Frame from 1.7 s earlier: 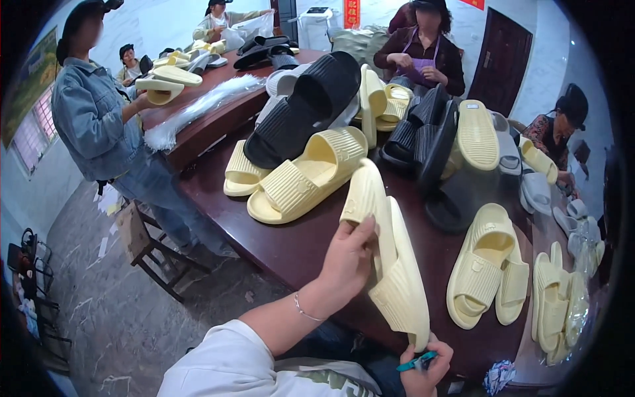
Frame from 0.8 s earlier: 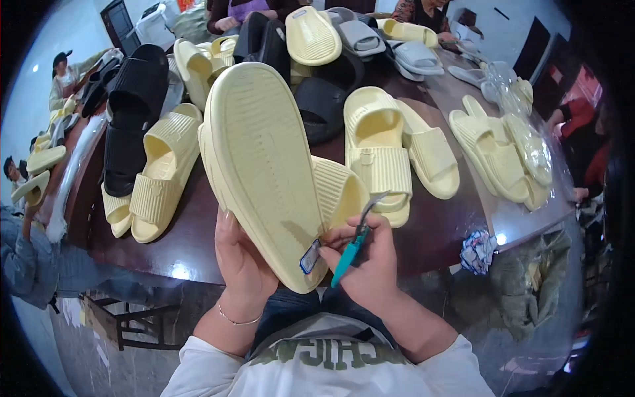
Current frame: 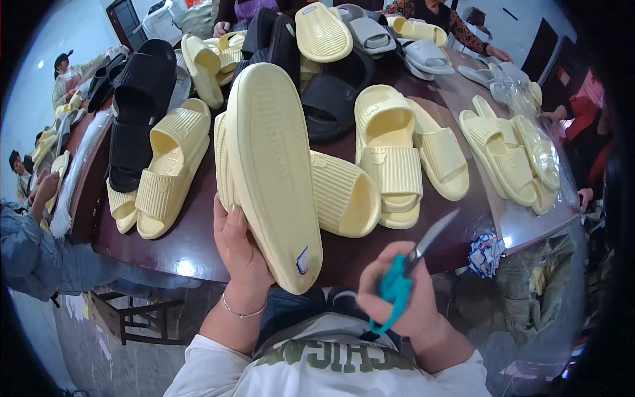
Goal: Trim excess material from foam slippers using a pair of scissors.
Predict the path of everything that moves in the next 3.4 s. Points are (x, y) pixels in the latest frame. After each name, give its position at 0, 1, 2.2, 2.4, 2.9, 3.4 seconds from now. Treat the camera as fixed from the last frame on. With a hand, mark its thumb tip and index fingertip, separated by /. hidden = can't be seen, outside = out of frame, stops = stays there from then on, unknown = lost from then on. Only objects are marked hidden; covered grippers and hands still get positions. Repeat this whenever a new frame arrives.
teal-handled scissors: (404, 273) (385, 283) (367, 228) (350, 223) (367, 236) (391, 252)
yellow foam slipper: (271, 177) (306, 192) (179, 156) (176, 182) (172, 161) (209, 211)
yellow foam slipper: (335, 194) (335, 194) (295, 198) (290, 196) (283, 199) (312, 234)
blue-bordered sticker: (303, 261) (338, 297) hidden hidden hidden hidden
left hand: (235, 205)/(246, 178) (260, 203)/(264, 181) (209, 219)/(195, 198) (201, 221)/(203, 212) (189, 215)/(183, 207) (200, 202)/(190, 173)
right hand: (351, 305)/(373, 260) (349, 306)/(373, 268) (351, 242)/(365, 211) (332, 230)/(348, 201) (352, 249)/(368, 222) (374, 263)/(391, 239)

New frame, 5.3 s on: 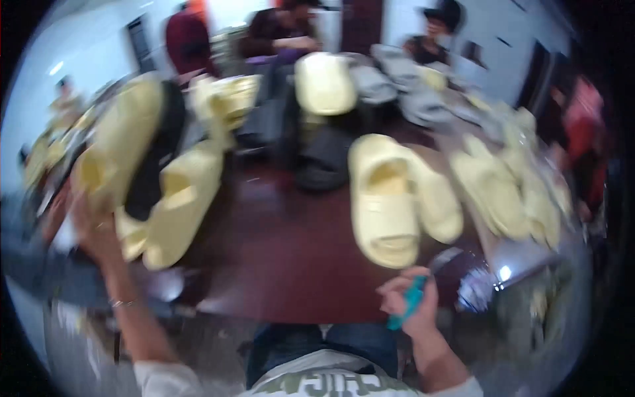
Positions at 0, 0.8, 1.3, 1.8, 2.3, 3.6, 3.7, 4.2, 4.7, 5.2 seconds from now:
teal-handled scissors: (415, 293) (496, 225) (489, 151) (491, 99) (476, 172) (377, 255) (402, 225) (429, 186) (487, 171) (468, 149)
yellow foam slipper: (107, 159) (111, 175) stops
yellow foam slipper: (483, 153) (483, 153) (478, 151) (480, 111) (421, 128) stops
nested pair of yellow slippers: (488, 194) (488, 194) (488, 194) (488, 194) (476, 197) (296, 257) (279, 257) (286, 255) (284, 250) (283, 231)
yellow foam slipper: (437, 198) (437, 198) (437, 198) (437, 198) (437, 198) (437, 198) (437, 198) (433, 203) (468, 204) (468, 204)
left hand: (99, 203)/(86, 191) (188, 239)/(188, 222) (276, 271)/(279, 260) (274, 270)/(275, 261) unknown
right hand: (389, 293)/(406, 273) (484, 238)/(496, 215) (492, 156)/(493, 145) (486, 113)/(490, 100) (481, 184)/(481, 174) (348, 271)/(368, 236) (396, 235)/(406, 206) (434, 199)/(437, 178) (486, 183)/(493, 162) (472, 160)/(471, 146)

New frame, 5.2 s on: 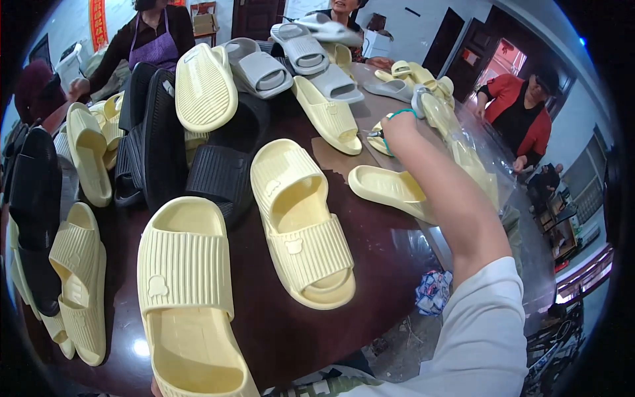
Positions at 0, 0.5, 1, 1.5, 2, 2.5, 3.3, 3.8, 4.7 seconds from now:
teal-handled scissors: (387, 129) (395, 119) (394, 107) (327, 110) (445, 54) (347, 257) (365, 292) (267, 265) hidden
yellow foam slipper: (328, 116) (328, 116) (328, 116) (320, 124) (430, 118) (290, 370) (198, 367) (204, 321) (333, 313)
yellow foam slipper: (382, 139) (382, 139) (389, 137) (360, 118) (386, 44) (208, 283) (269, 271) (233, 256) (227, 321)
nested pair of yellow slippers: (190, 308) (191, 304) (187, 300) (190, 302) (221, 322) (144, 283) stops
left hand: (149, 332)/(179, 313) (160, 331)/(189, 315) (165, 321)/(191, 304) (168, 342)/(194, 325) (159, 349)/(191, 325) (193, 387)/(130, 380) outside/(150, 390) (182, 332)/(164, 301) (345, 362)/(350, 360)
right hand: (393, 140)/(389, 124) (394, 129)/(400, 114) (388, 113)/(400, 103) (337, 120)/(327, 101) (421, 62)/(422, 43) (290, 285)/(295, 229) (336, 283)/(328, 271) (249, 286)/(263, 246) (364, 273)/(311, 258)

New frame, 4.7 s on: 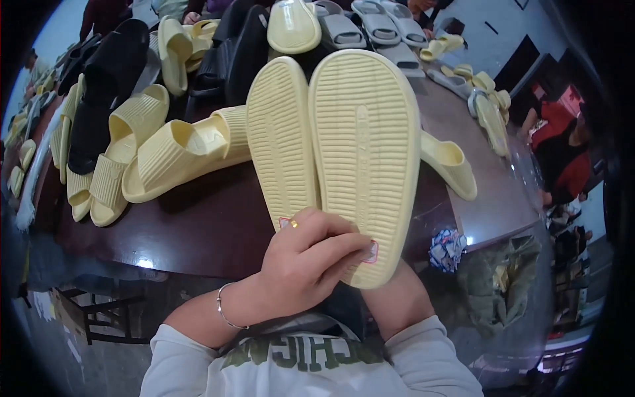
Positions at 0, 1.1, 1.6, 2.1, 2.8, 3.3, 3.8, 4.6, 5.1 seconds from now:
yellow foam slipper: (363, 164) hidden hidden hidden hidden hidden (382, 170) (275, 157) (263, 152)
yellow foam slipper: (282, 139) hidden hidden hidden hidden hidden (302, 168) (274, 140) (236, 139)
red-bordered sticker: (369, 251) (340, 263) (279, 222) (291, 216) hidden hidden hidden hidden hidden
red-bordered sticker: (285, 223) hidden hidden (307, 238) (314, 240) (311, 240) (294, 248) (465, 297) hidden
left hand: (355, 250)/(361, 239) (321, 273)/(328, 275) (270, 234)/(267, 224) (297, 236)/(306, 226) (304, 240)/(312, 226) (302, 243)/(305, 229) (284, 262)/(290, 250) (457, 292)/(461, 285) (436, 237)/(435, 228)

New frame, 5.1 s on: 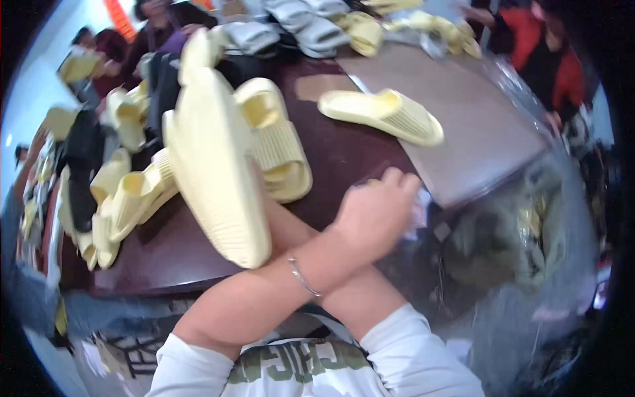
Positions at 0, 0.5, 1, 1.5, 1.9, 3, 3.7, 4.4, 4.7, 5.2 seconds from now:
teal-handled scissors: (255, 150) (261, 148) (244, 147) (245, 151) (260, 212) (266, 218) (258, 210) (291, 184) (286, 199) (287, 185)
yellow foam slipper: (223, 169) (185, 165) (110, 227) (130, 221) (115, 225) (115, 234) (201, 202) (112, 149) (43, 182) (59, 207)
yellow foam slipper: (181, 169) (204, 165) (227, 161) (268, 204) (284, 154) (286, 164) (262, 274) (111, 232) (44, 219) (52, 227)
left hand: (405, 209)/(400, 198) (207, 253)/(136, 210) (126, 232)/(113, 215) (120, 222)/(139, 196) (112, 241)/(139, 206) (106, 231)/(132, 199) (161, 236)/(203, 204) (128, 253)/(116, 224) (65, 229)/(63, 223) (63, 239)/(65, 231)
right hand: (211, 162)/(209, 152) (218, 173)/(233, 151) (209, 149)/(236, 126) (253, 171)/(228, 151) (283, 155)/(255, 152) (290, 160)/(266, 156) (235, 231)/(248, 197) (266, 196)/(279, 161) (263, 214)/(267, 183) (257, 200)/(274, 168)

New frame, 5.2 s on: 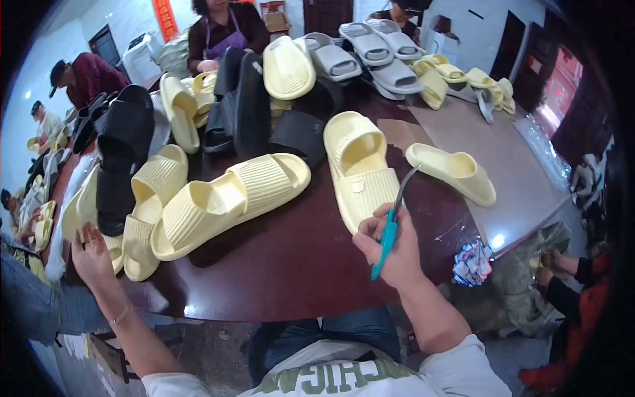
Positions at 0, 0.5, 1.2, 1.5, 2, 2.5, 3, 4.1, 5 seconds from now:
teal-handled scissors: (391, 228) (381, 241) (419, 236) (427, 201) (462, 200) (409, 254) hidden hidden (402, 255)
yellow foam slipper: (367, 194) (321, 209) (299, 240) (279, 258) (249, 255) (304, 236) (297, 239) stops
yellow foam slipper: (354, 141) (357, 160) (344, 188) (335, 209) (384, 143) (462, 207) (449, 220) (428, 219) (449, 199)
blue-bordered sticker: hidden hidden hidden hidden hidden (504, 209) (466, 226) (372, 253) (258, 273)
left hand: (75, 234)/(78, 224) (325, 287)/(335, 238) (269, 300)/(274, 292) (244, 319)/(251, 309) (199, 307)/(199, 300) (269, 294)/(268, 285) (423, 272)/(436, 254) (352, 287)/(356, 275) (240, 289)/(238, 279)
right hand: (359, 238)/(379, 212) (359, 244)/(372, 220) (393, 242)/(399, 219) (399, 197)/(413, 184) (441, 190)/(437, 183) (431, 215)/(418, 210) (428, 219)/(405, 198) (390, 237)/(371, 217) (432, 219)/(423, 198)

